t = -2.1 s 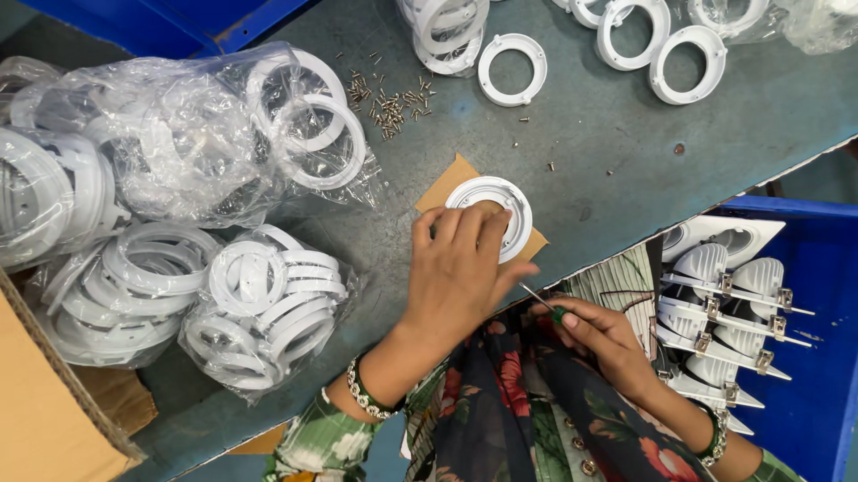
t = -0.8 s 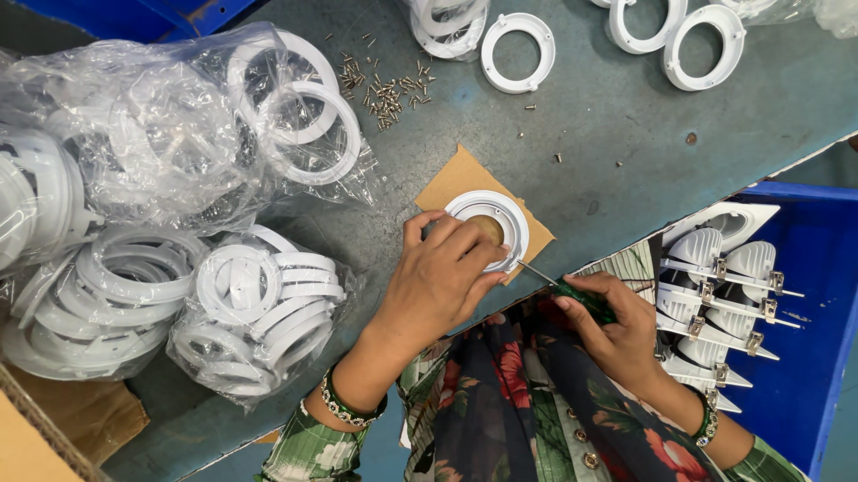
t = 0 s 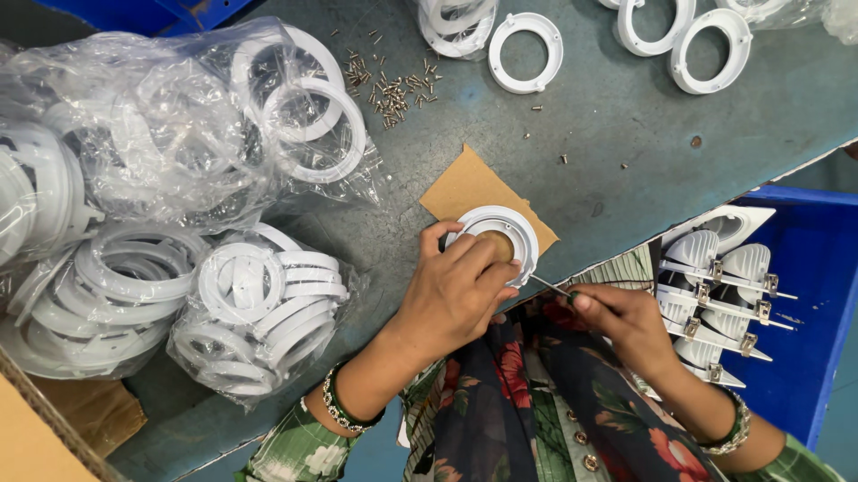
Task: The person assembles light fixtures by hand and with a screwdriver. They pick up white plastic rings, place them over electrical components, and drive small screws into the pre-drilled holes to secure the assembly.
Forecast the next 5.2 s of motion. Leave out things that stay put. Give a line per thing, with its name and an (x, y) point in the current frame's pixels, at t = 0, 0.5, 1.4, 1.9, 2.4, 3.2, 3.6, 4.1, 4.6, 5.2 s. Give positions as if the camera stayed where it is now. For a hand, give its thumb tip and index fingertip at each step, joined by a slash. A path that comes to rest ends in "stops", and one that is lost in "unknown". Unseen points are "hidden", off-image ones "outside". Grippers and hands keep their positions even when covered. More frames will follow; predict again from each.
green-handled screwdriver: (574, 297) (624, 283) (570, 219) (567, 226) (713, 213) (766, 217) (716, 222) (676, 217) (786, 231) outside
assembled white double-ring fixture: (495, 246) (487, 221) (506, 225) (504, 229) (510, 204) (658, 132) (670, 135) (657, 148) (761, 175) outside
small brown cardboard piece: (487, 212) (487, 212) (487, 212) (487, 212) (487, 212) (487, 212) (487, 212) (487, 212) (487, 212) (494, 191)
small white plastic ring: (654, 19) (654, 19) (654, 19) (654, 19) (654, 19) (654, 19) (654, 19) (575, 85) (548, 115) (548, 115)
small white plastic ring: (709, 51) (709, 51) (709, 51) (709, 51) (709, 51) (709, 51) (709, 51) (709, 51) (682, 60) (608, 53)
bunch of three white rings: hidden outside outside outside outside outside outside (559, 0) outside outside
left hand: (514, 294)/(517, 268) (486, 253)/(486, 229) (485, 242)/(499, 197) (496, 247)/(508, 205) (486, 221)/(507, 193) (643, 109)/(652, 92) outside (597, 76)/(647, 3) (647, 122)/(681, 85) (531, 272)/(559, 236)
right hand: (580, 299)/(569, 298) (612, 295)/(607, 296) (535, 221)/(527, 219) (537, 227)/(529, 218) (701, 197)/(643, 185) (758, 191)/(722, 177) (694, 186)/(697, 172) (639, 198)/(677, 169) (759, 201)/(752, 177) outside

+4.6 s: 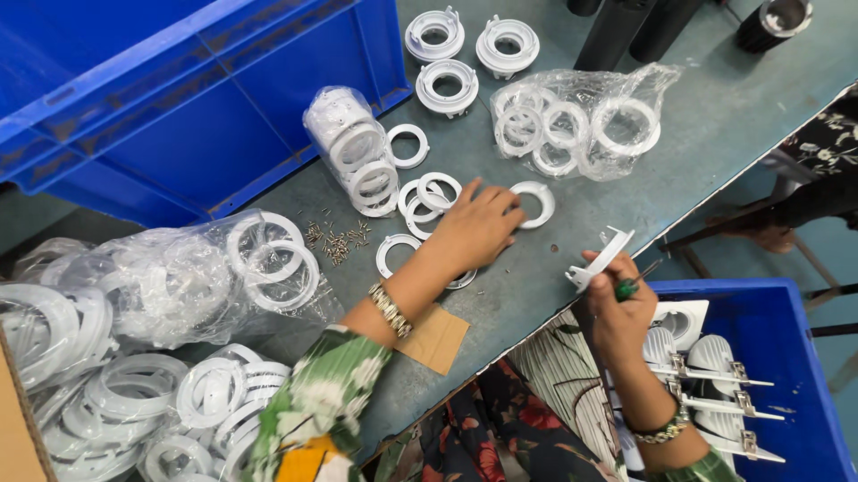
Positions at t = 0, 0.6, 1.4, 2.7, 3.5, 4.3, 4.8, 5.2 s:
green-handled screwdriver: (625, 289) (466, 140) (489, 157) (522, 208) (521, 218) (517, 238) (542, 233) (514, 264)
assembled white double-ring fixture: (602, 258) (461, 110) (463, 127) stops
small brown cardboard piece: (421, 331) (412, 309) (409, 314) stops
small white plastic ring: (530, 205) (478, 209) stops
large white plastic ring: (280, 274) (280, 274) (280, 274) (284, 281) (250, 285) (324, 338) (457, 330) (450, 283)
clear plastic bag with large white rings: (241, 272) (241, 272) (241, 272) (269, 276) (266, 276) (331, 331) (312, 328) (318, 319)
left hand: (508, 244)/(516, 219) (421, 349)/(429, 318) (393, 339)/(393, 320) (298, 291)/(269, 285) (247, 301)/(235, 303) (287, 341)/(271, 332) (449, 384)/(453, 381) (423, 324)/(426, 308)
right hand: (592, 273)/(586, 260) (456, 152)/(455, 127) (466, 165)/(463, 148) (501, 208)/(495, 209) (499, 219)/(495, 218) (488, 232)/(492, 230) (510, 227)/(501, 232) (490, 261)/(475, 259)

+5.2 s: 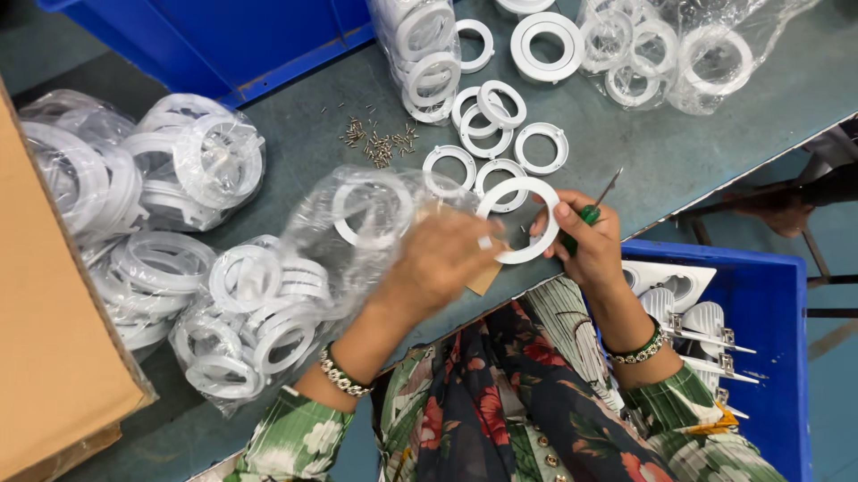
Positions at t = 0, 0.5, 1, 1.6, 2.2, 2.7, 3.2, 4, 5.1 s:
green-handled screwdriver: (589, 214) (581, 209) (584, 212) (523, 276) (541, 269) (537, 272) (585, 261) (594, 266) (579, 229)
small white plastic ring: (501, 185) (501, 185) (501, 185) (501, 185) (501, 185) (501, 185) (501, 185) (525, 186) (521, 233)
large white plastic ring: (517, 220) (511, 219) (508, 222) (467, 233) (461, 238) (460, 243) (464, 243) stops
clear plastic bag with large white rings: (359, 228) (304, 187) stops
left hand: (482, 257)/(494, 240) (451, 216)/(441, 172) (466, 227)/(471, 206) (420, 209)/(424, 197) (435, 219)/(422, 204) (439, 226)/(434, 214) (457, 212)/(451, 196) (522, 206)/(515, 196) (490, 243)/(492, 237)
right hand: (564, 205)/(541, 201) (555, 201)/(536, 198) (558, 205)/(533, 198) (504, 270)/(480, 260) (505, 257)/(506, 242) (501, 268)/(508, 240) (549, 248)/(545, 251) (570, 246)/(555, 238) (557, 233)/(532, 214)

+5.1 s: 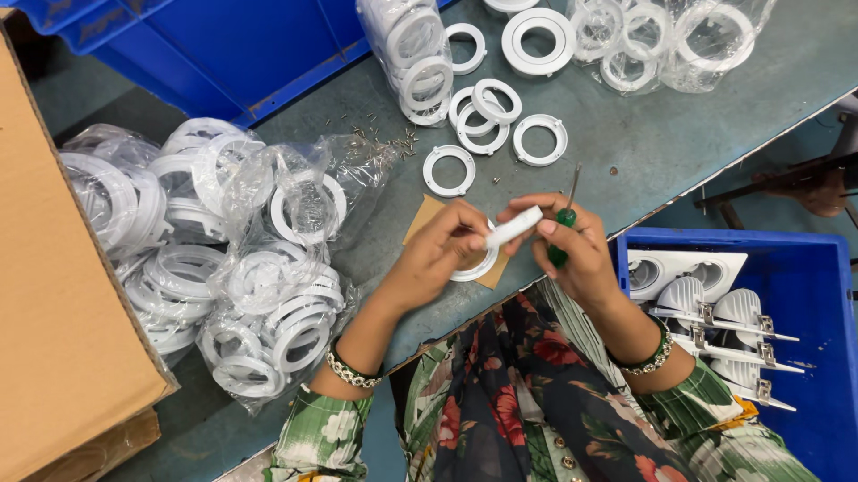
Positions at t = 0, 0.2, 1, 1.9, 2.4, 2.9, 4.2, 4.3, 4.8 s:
green-handled screwdriver: (566, 217) (563, 216) (559, 209) (566, 218) (561, 222) (810, 108) (636, 133) (633, 133) (628, 136)
small white plastic ring: (513, 226) (491, 216) (486, 196) (496, 201) (494, 205) (782, 42) hidden hidden hidden
left hand: (478, 239)/(482, 233) (453, 212)/(470, 198) (471, 234)/(463, 171) (472, 235)/(466, 171) (472, 234)/(467, 173) (475, 227)/(470, 181) unknown
right hand: (544, 223)/(518, 207) (530, 220)/(511, 212) (531, 213)/(513, 194) (527, 221)/(523, 206) (524, 225)/(521, 210) (765, 76)/(782, 76) (609, 121)/(604, 121) (607, 121)/(601, 121) (598, 125)/(594, 125)

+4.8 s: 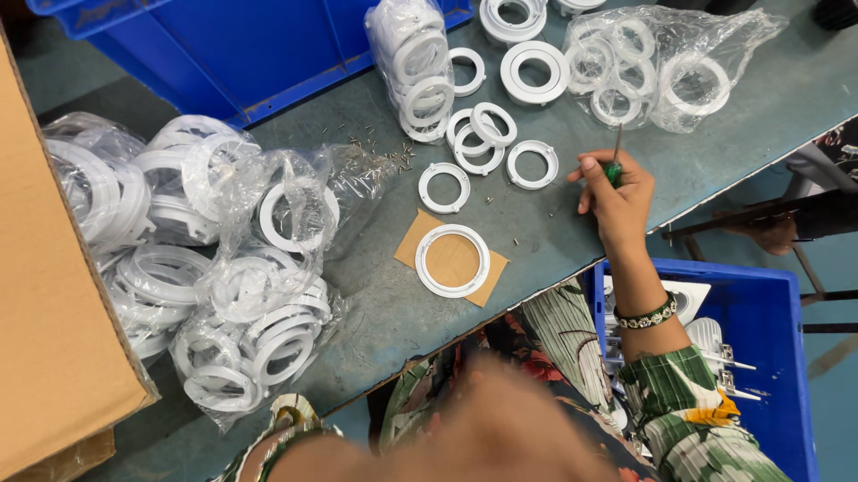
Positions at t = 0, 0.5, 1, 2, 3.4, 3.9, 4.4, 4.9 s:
green-handled screwdriver: (613, 171) (606, 171) (582, 198) (545, 211) (757, 162) (589, 128) (483, 66) (568, 153)
small white plastic ring: (444, 187) (449, 184) (471, 169) (487, 195) (741, 109) hidden hidden hidden
small white plastic ring: (463, 71) (463, 71) (463, 71) (463, 71) (463, 71) (463, 71) (467, 72) (511, 163)
left hand: (572, 439)/(570, 420) (442, 205)/(447, 196) (453, 175)/(456, 169) (452, 182)/(468, 176) (472, 194)/(472, 170) (468, 194)/(468, 174) (455, 193)/(457, 179) (456, 202)/(450, 170)
right hand: (586, 159)/(582, 158) (581, 163)/(576, 162) (558, 180)/(543, 174) (520, 205)/(502, 203) (734, 129)/(730, 130) (569, 107)/(569, 97) (475, 75)/(489, 60) (535, 148)/(542, 142)

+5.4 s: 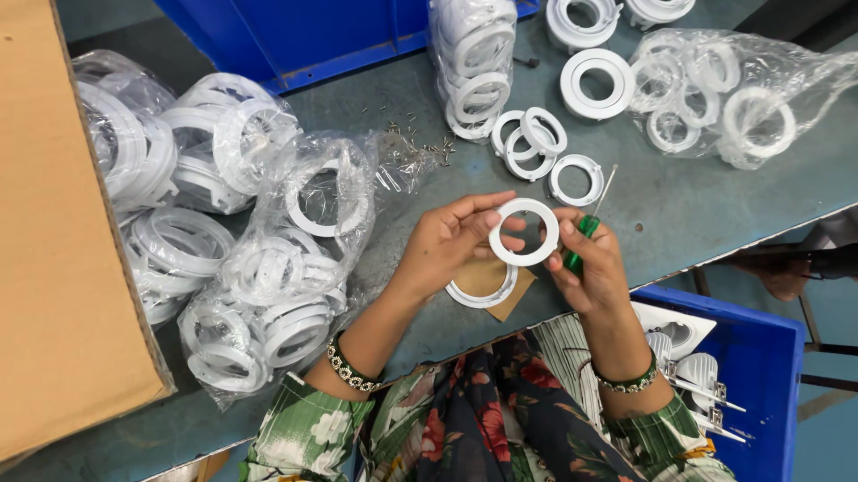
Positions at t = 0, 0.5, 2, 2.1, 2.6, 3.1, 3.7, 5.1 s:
green-handled screwdriver: (587, 226) (591, 231) (594, 246) (595, 245) (604, 241) (603, 238) (575, 258) (599, 261)
small white plastic ring: (524, 232) (527, 235) (527, 248) (528, 247) (535, 223) (543, 233) (506, 263) (536, 240)
left hand: (493, 217)/(512, 197) (484, 205)/(513, 201) (508, 235)/(518, 215) (507, 238)/(520, 214) (510, 238)/(520, 192) (517, 242)/(527, 198) (540, 260)/(503, 239) (501, 221)/(522, 209)
right hand: (569, 221)/(552, 220) (571, 226)/(552, 225) (569, 240)/(550, 233) (571, 240)/(552, 233) (567, 239)/(562, 214) (579, 224)/(565, 221) (556, 251)/(535, 245) (574, 252)/(554, 238)

